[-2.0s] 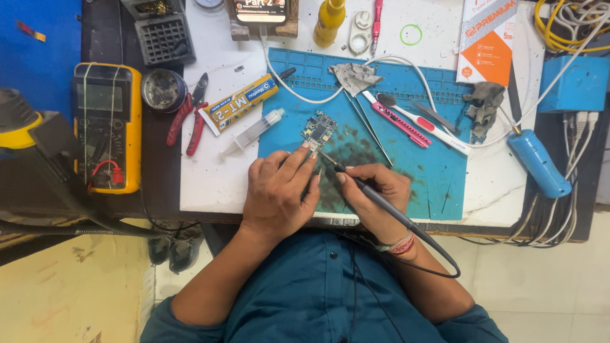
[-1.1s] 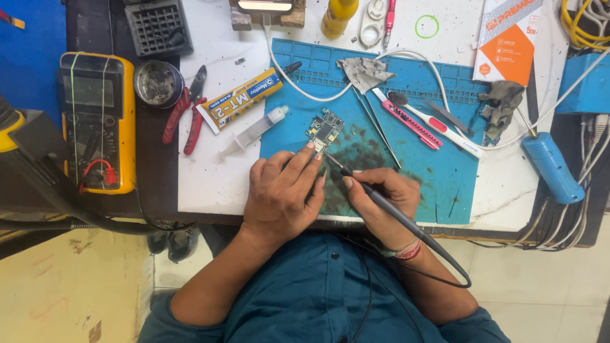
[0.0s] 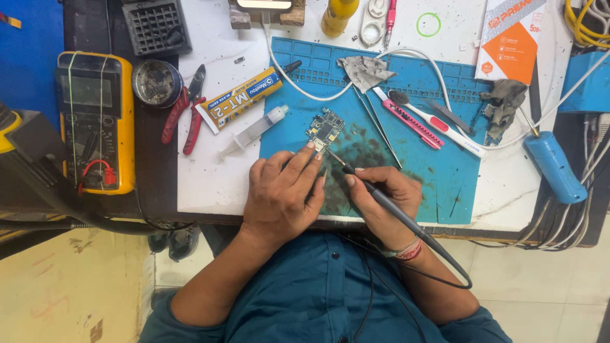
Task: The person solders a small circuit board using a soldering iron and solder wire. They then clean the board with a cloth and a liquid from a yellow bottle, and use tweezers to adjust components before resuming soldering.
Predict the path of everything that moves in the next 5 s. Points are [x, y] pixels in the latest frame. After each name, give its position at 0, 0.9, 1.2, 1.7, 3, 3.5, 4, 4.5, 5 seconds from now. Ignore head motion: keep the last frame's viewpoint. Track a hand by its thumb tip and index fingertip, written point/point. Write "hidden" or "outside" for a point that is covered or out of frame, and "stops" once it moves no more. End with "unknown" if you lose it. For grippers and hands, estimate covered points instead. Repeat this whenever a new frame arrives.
dark gray soldering iron: [387, 204] [387, 203] [387, 205] [387, 205] [385, 205] [385, 205] [385, 205] [386, 205] [401, 206]
right hand: [351, 178]/[358, 172] [352, 178]/[359, 173] [352, 179]/[358, 174] [351, 179]/[358, 175] [350, 180]/[357, 176] [350, 181]/[357, 176] [350, 180]/[356, 175] [350, 181]/[356, 177] [373, 177]/[376, 169]

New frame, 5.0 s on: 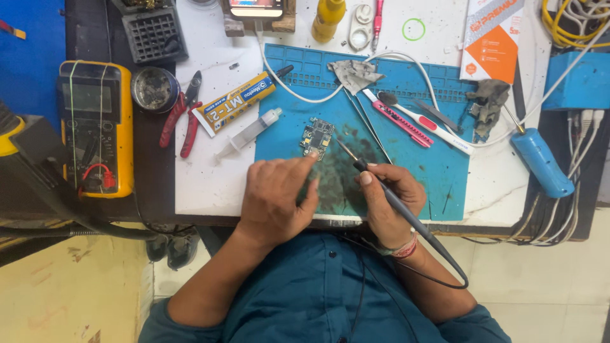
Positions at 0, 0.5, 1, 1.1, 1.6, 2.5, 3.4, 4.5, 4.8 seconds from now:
left hand: [313, 180]/[314, 149] [312, 170]/[313, 127] [317, 168]/[313, 135] [318, 168]/[312, 136] [319, 171]/[321, 151] stops

